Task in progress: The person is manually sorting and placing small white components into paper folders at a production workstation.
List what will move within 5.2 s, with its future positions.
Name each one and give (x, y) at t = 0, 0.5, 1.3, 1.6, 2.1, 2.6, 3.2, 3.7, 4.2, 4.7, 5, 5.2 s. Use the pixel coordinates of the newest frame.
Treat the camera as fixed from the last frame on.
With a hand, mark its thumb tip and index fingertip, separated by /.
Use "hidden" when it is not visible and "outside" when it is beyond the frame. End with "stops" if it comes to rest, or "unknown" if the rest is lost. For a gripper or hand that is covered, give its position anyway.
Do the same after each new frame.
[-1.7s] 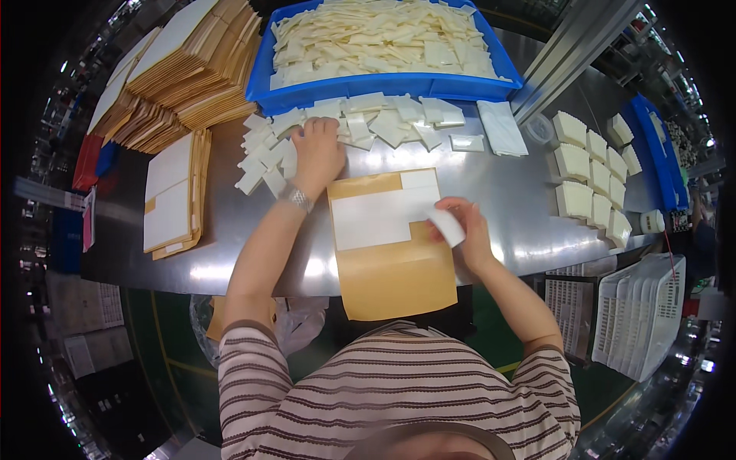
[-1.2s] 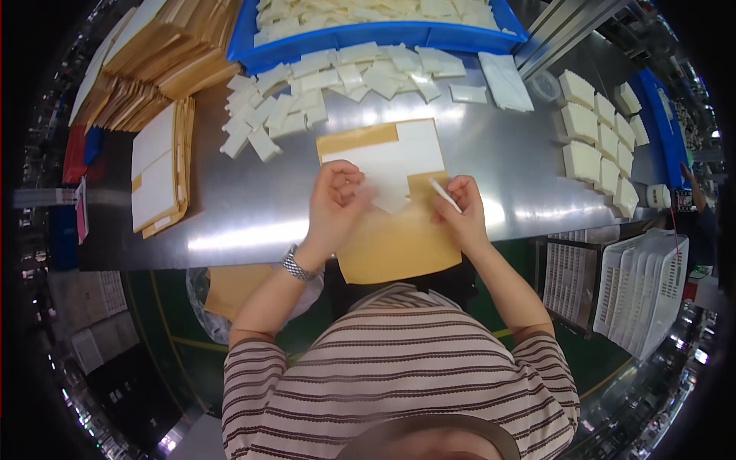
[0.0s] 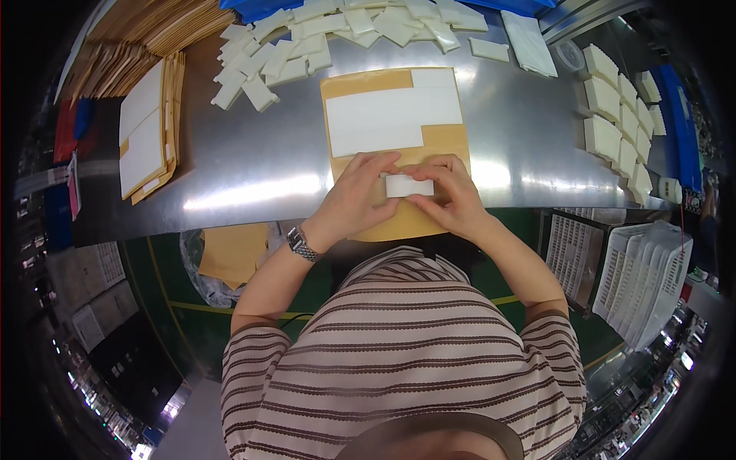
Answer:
white adhesive foam pad: (442, 113) (442, 113) (442, 113) (442, 113) (442, 108) (507, 116) (465, 140) (459, 132) (449, 136) (414, 183) stops
cream plastic plate: hidden hidden hidden hidden hidden hidden (257, 120) (408, 179) (406, 181) hidden hidden hidden
left hand: (393, 199)/(399, 154) (393, 199)/(398, 159) (389, 200)/(395, 169) (381, 195)/(397, 168) (383, 198)/(405, 189) (291, 92)/(278, 90) (260, 120)/(257, 113) (400, 197)/(408, 169) (397, 200)/(400, 156) stops
right hand: (414, 200)/(415, 175) (413, 198)/(411, 174) (429, 198)/(430, 165) (429, 195)/(427, 170) (434, 120)/(433, 93) (536, 105)/(509, 91) (459, 145)/(469, 126) (450, 151)/(464, 145) (448, 153)/(452, 137) (420, 197)/(417, 178) (414, 198)/(412, 178) (414, 196)/(412, 176)

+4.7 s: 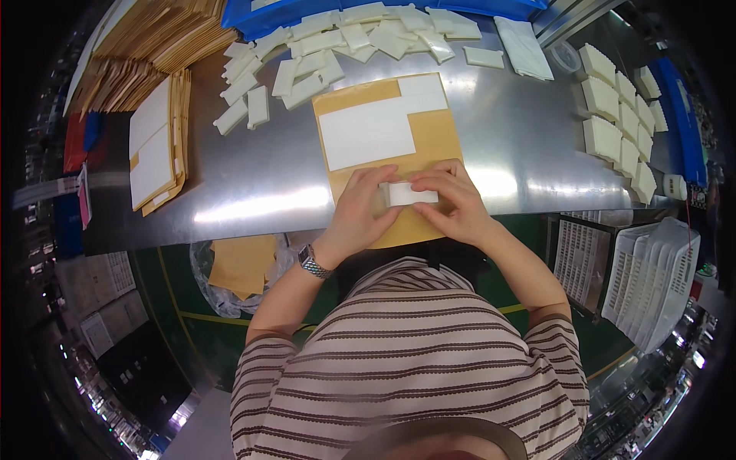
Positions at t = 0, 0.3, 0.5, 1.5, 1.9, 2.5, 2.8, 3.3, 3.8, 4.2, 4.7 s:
white adhesive foam pad: (394, 145) (394, 145) (394, 145) (394, 145) (394, 145) (391, 142) (414, 97) (448, 146) (459, 156) (466, 157) (455, 150)
cream plastic plate: hidden hidden hidden hidden hidden hidden hidden hidden (277, 139) (387, 178) (412, 192)
left hand: (397, 208)/(395, 165) (398, 208)/(395, 166) (398, 207)/(394, 171) (395, 208)/(396, 187) (380, 207)/(395, 181) (387, 207)/(407, 195) (392, 209)/(405, 195) (288, 77)/(275, 62) (274, 136)/(275, 127) (379, 195)/(379, 168) (403, 209)/(412, 192)
right hand: (420, 208)/(416, 189) (414, 208)/(411, 189) (414, 206)/(411, 187) (430, 197)/(426, 177) (431, 198)/(425, 182) (399, 156)/(391, 134) (419, 103)/(416, 94) (459, 153)/(453, 143) (459, 165)/(474, 129) (453, 168)/(468, 150) (440, 176)/(454, 157)

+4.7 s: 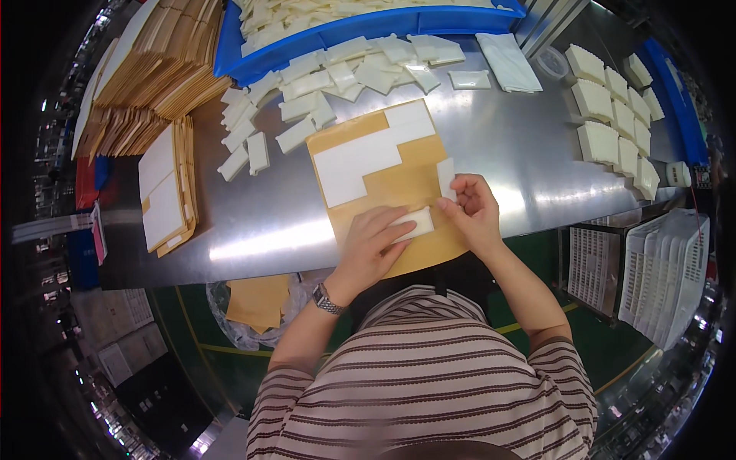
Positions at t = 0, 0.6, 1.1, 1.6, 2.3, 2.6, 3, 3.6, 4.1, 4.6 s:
white adhesive foam pad: (447, 181) (409, 228) (408, 229) (408, 227) (410, 225) (410, 225) (410, 225) (410, 225) hidden hidden
white adhesive foam pad: (382, 159) (382, 159) (382, 159) (382, 159) (382, 159) (401, 112) (465, 162) (465, 180) (465, 187) (453, 180)
cream plastic plate: (258, 153) (258, 153) (258, 153) (258, 153) (258, 153) (258, 153) (259, 151) (366, 209) (412, 221) (412, 219)
left hand: (405, 242)/(411, 225) (398, 242)/(387, 203) (400, 242)/(392, 208) (400, 241)/(394, 226) (394, 242)/(412, 227) (400, 240)/(412, 220) (259, 166)/(246, 165) (349, 236)/(343, 225) (403, 241)/(405, 226) (402, 242)/(406, 224)
right hand: (438, 206)/(450, 186) (424, 240)/(420, 227) (422, 239)/(416, 229) (428, 236)/(425, 207) (411, 201)/(408, 184) (408, 104)/(404, 96) (483, 148)/(461, 150) (461, 185)/(478, 147) (453, 192)/(468, 176) (450, 202)/(456, 187)

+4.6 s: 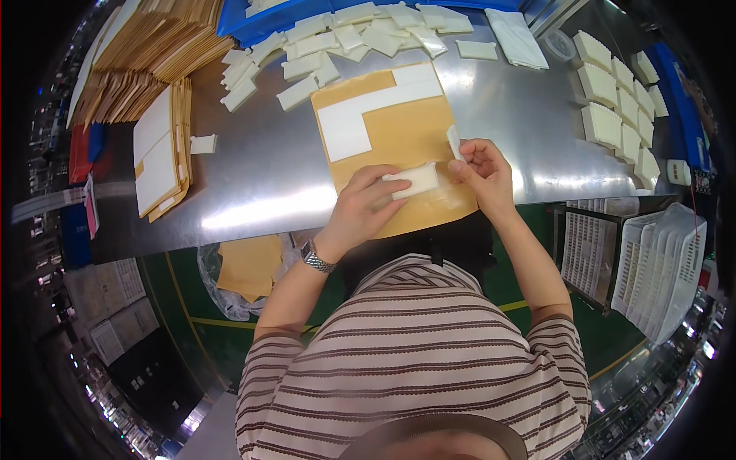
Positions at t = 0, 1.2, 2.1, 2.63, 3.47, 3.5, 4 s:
white adhesive foam pad: (455, 145) (411, 186) (412, 182) stops
white adhesive foam pad: (350, 146) (350, 146) (350, 146) (341, 75) (454, 124) (454, 126) (465, 125)
cream plastic plate: (202, 145) (202, 145) (202, 145) (202, 145) (309, 148) (311, 152) (337, 171)
left hand: (401, 204)/(406, 185) (400, 203)/(394, 173) (397, 202)/(409, 181) (394, 197)/(399, 173) (324, 167)/(320, 146) (323, 166)/(318, 145) (340, 187)/(335, 170)
right hand: (451, 167)/(458, 152) (418, 198)/(419, 189) (433, 173)/(425, 156) (358, 64)/(351, 71) (480, 135)/(479, 135) (479, 136)/(478, 136) (479, 131)/(470, 122)

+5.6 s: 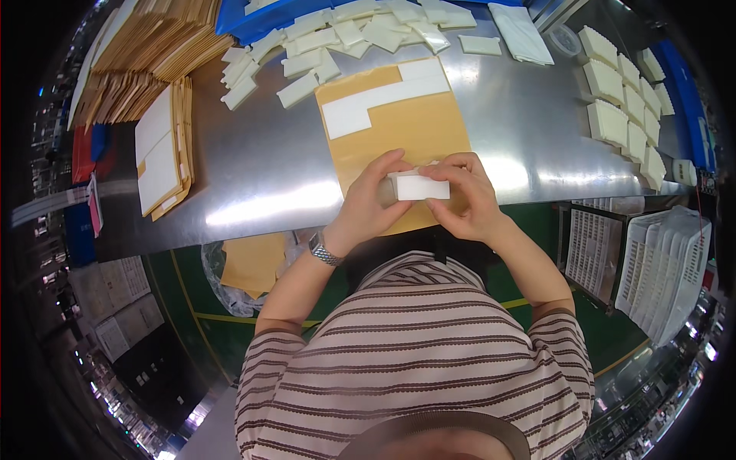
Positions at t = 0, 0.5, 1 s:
left hand: (411, 200)/(400, 150) (413, 198)/(401, 157) (407, 199)/(405, 178)
right hand: (433, 201)/(431, 174) (431, 194)/(426, 172) (434, 196)/(435, 154)

